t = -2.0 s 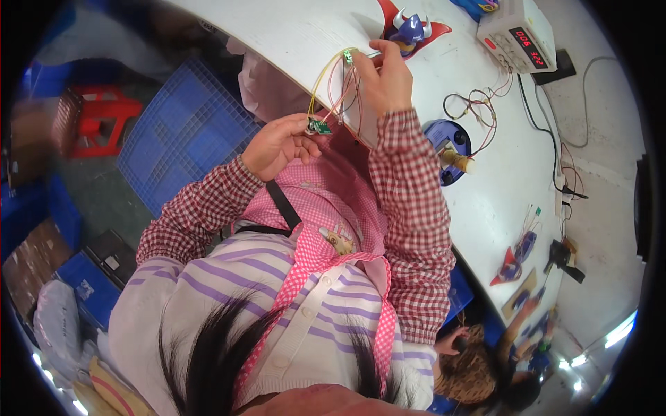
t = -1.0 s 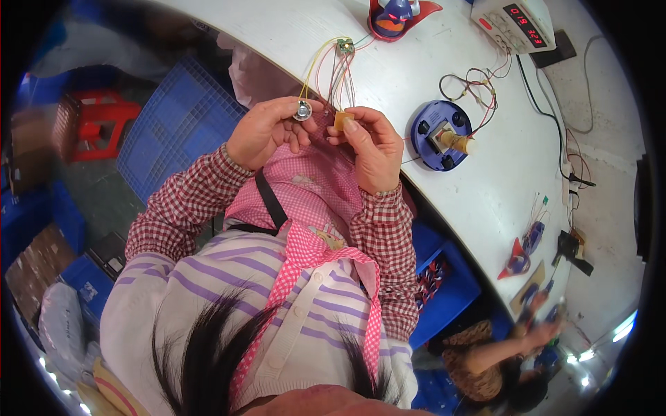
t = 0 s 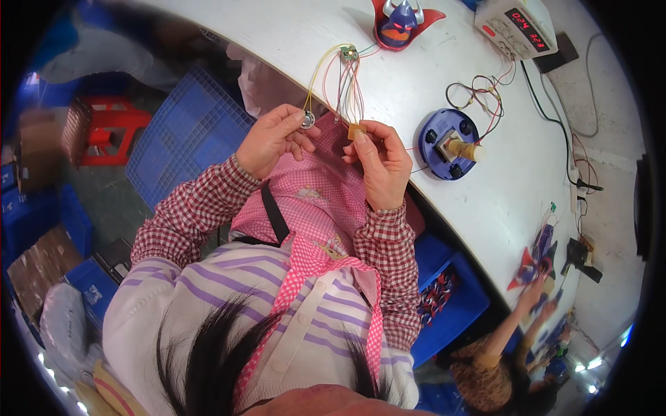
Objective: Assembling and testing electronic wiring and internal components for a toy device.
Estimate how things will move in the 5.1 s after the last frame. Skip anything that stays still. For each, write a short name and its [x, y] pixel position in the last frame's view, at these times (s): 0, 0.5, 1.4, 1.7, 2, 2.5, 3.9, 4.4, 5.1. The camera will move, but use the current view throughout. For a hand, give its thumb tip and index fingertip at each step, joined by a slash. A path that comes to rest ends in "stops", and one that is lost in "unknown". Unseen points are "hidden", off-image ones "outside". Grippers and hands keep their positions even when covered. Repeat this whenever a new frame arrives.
purple horned toy figure with red cape: [400, 23] [400, 23] [400, 23] [400, 23] [400, 23] [400, 23] [400, 23] [413, 29] [466, 122]
wire harness with circuit boards and speaker: [337, 88] [344, 94] [345, 94] [346, 94] [345, 94] [359, 102] [359, 102] [349, 86] [441, 168]
left hand: [298, 114]/[306, 119] [323, 123]/[332, 128] [333, 130]/[334, 131] [336, 133]/[337, 133] [333, 133]/[333, 133] [320, 134]/[320, 92] [347, 74]/[348, 40] [409, 49]/[383, 19] [457, 134]/[456, 110]
right hand: [358, 137]/[360, 123] [351, 140]/[357, 126] [347, 148]/[355, 134] [346, 149]/[352, 139] [343, 149]/[345, 139] [438, 180]/[465, 170] [511, 188]/[525, 192] [363, 73]/[374, 61] [474, 146]/[483, 145]

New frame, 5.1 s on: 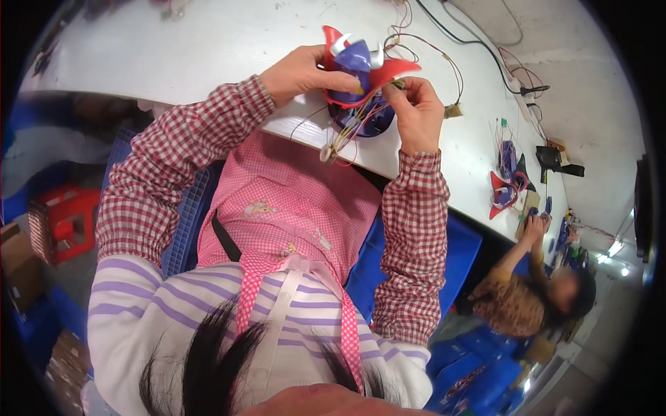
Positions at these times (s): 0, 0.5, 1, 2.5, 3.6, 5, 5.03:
purple horned toy figure with red cape: [356, 69] [379, 77] [328, 59] [221, 40] [221, 54] [129, 47] [116, 47]
round purple toy base: [366, 112] [363, 112] [337, 106] [270, 71] [272, 77] [173, 55] [157, 52]
wire harness with circuit boards and speaker: [354, 125] [350, 123] [316, 110] [248, 80] [245, 94] [165, 71] [153, 66]
left hand: [355, 84]/[351, 64] [381, 98]/[368, 72] [333, 68]/[329, 62] [243, 44]/[244, 41] [230, 50]/[249, 50] [147, 46]/[151, 43] [131, 45]/[135, 44]
right hand: [383, 90]/[393, 85] [390, 85]/[398, 78] [374, 75]/[364, 69] [253, 132]/[250, 111] [252, 143]/[256, 124] [249, 142]/[247, 129] [253, 139]/[251, 127]

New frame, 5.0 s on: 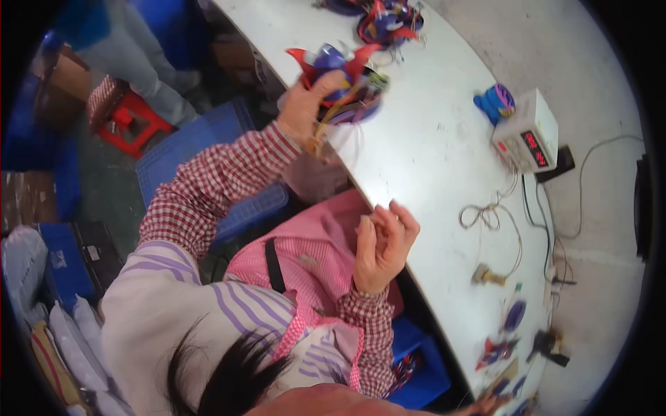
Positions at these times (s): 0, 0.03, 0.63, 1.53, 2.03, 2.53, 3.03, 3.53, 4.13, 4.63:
purple horned toy figure with red cape: [331, 68] [317, 52] outside hidden hidden hidden hidden hidden hidden hidden
round purple toy base: [352, 105] [339, 88] hidden hidden hidden hidden hidden hidden hidden hidden
wire harness with circuit boards and speaker: [338, 112] [328, 96] [331, 32] hidden hidden hidden hidden hidden hidden hidden
purple horned toy figure with red cape: [493, 355] [493, 355] [493, 355] [493, 355] [493, 355] [493, 355] [489, 337] [469, 325] [466, 328] [480, 364]
round purple toy base: [514, 315] [514, 315] [514, 315] [514, 315] [514, 315] [514, 315] [514, 315] [514, 315] [513, 300] [532, 340]
wire harness with circuit boards and speaker: hidden hidden hidden [523, 330] [523, 330] [523, 330] [523, 330] [523, 330] [523, 330] [480, 282]
black toy body shell with red rim: hidden hidden hidden [529, 365] [529, 365] [529, 365] [529, 365] [515, 347] [505, 337] [498, 330]
left hand: [341, 79]/[335, 72] [326, 62]/[320, 58] [331, 7]/[294, 4] [428, 326]/[431, 322] [444, 322]/[451, 318] [448, 334]/[462, 326] [469, 343]/[496, 331] [443, 326]/[475, 318] [441, 330]/[471, 325] [442, 357]/[494, 346]
right hand: [365, 223]/[371, 213] [368, 222]/[374, 213] [381, 226]/[382, 221] [464, 341]/[470, 338] [524, 305]/[525, 309] [518, 335]/[514, 337] [507, 341]/[511, 339] [511, 318]/[522, 315] [506, 295]/[523, 292] [541, 333]/[545, 333]

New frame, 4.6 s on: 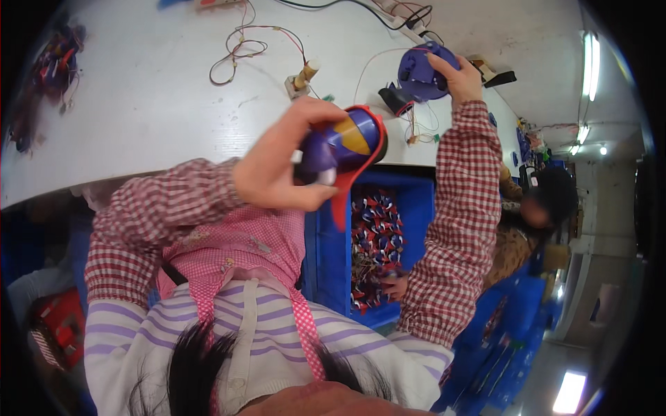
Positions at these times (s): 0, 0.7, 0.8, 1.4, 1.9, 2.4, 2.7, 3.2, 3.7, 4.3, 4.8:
wired test plug with tan handle: [301, 81] [301, 81] [301, 81] [301, 81] [301, 81] [285, 92] [267, 113] [264, 124] [264, 120] [259, 122] [259, 122]
purple horned toy figure with red cape: [341, 148] [106, 94] [110, 87] [125, 84] [134, 77] [127, 90] stops
round purple toy base: [428, 72] [343, 93] [330, 97] [262, 126] [262, 125] [260, 125] [257, 129] [252, 126] [246, 129] stops
wire harness with circuit boards and speaker: [277, 92] [146, 149] [152, 142] [146, 126] [146, 126] [146, 126] [146, 126] [146, 126] [147, 126] [143, 145] [149, 155]
left hand: [325, 184]/[351, 114] [111, 82]/[116, 76] [116, 74]/[118, 71] [112, 103]/[134, 79] [131, 91]/[151, 75] [238, 116]/[233, 106] [235, 112]/[236, 102] [234, 109]/[237, 98] [202, 121]/[203, 111] [184, 169]/[193, 157] [136, 139]/[127, 123]
right hand: [431, 60]/[440, 58] [265, 117]/[266, 101] [252, 118]/[256, 102] [267, 122]/[271, 102] [306, 78]/[326, 59] [287, 82]/[296, 75] [263, 115]/[271, 101] [257, 124]/[263, 116] [256, 120]/[261, 111] [198, 161]/[191, 151] [195, 175]/[187, 167]

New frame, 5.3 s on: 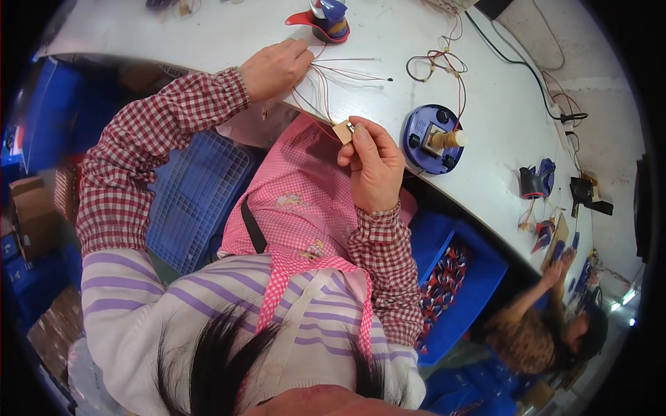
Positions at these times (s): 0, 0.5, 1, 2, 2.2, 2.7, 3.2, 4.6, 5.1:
wire harness with circuit boards and speaker: [323, 87] [309, 84] [302, 89] [313, 93] [314, 93] [306, 88] stops
left hand: [305, 64]/[304, 56] [322, 141]/[322, 139] [306, 144]/[305, 152] [305, 64]/[304, 60] [305, 65]/[305, 59] [265, 122]/[256, 95] [282, 127]/[292, 121] [307, 149]/[304, 145] [309, 151]/[309, 146]
right hand: [359, 130]/[351, 118] [340, 131]/[337, 120] [316, 151]/[317, 137] [313, 141]/[307, 130] [313, 141]/[307, 130] [321, 135]/[319, 125] [327, 138]/[327, 130] [318, 160]/[323, 151] [324, 157]/[327, 152]

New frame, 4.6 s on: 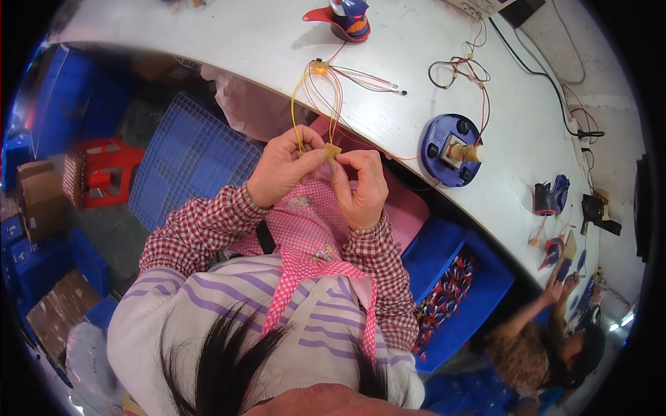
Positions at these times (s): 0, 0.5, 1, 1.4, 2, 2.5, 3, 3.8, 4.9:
wired test plug with tan handle: [461, 152] [461, 152] [461, 152] [461, 152] [461, 152] [455, 159] [507, 159] stops
round purple toy base: [452, 150] [452, 150] [452, 150] [452, 150] [452, 150] [459, 137] [448, 143] stops
wire harness with circuit boards and speaker: [324, 96] [325, 95] [324, 93] [325, 96] [340, 87] [340, 87] [340, 87] [340, 87] [325, 77]
right hand: [335, 166]/[341, 158] [341, 163]/[344, 159] [339, 163]/[344, 156] [338, 165]/[341, 159] [456, 172]/[487, 161] [452, 148]/[462, 145] [513, 154]/[511, 160] [483, 257]/[423, 259] [341, 66]/[340, 54]

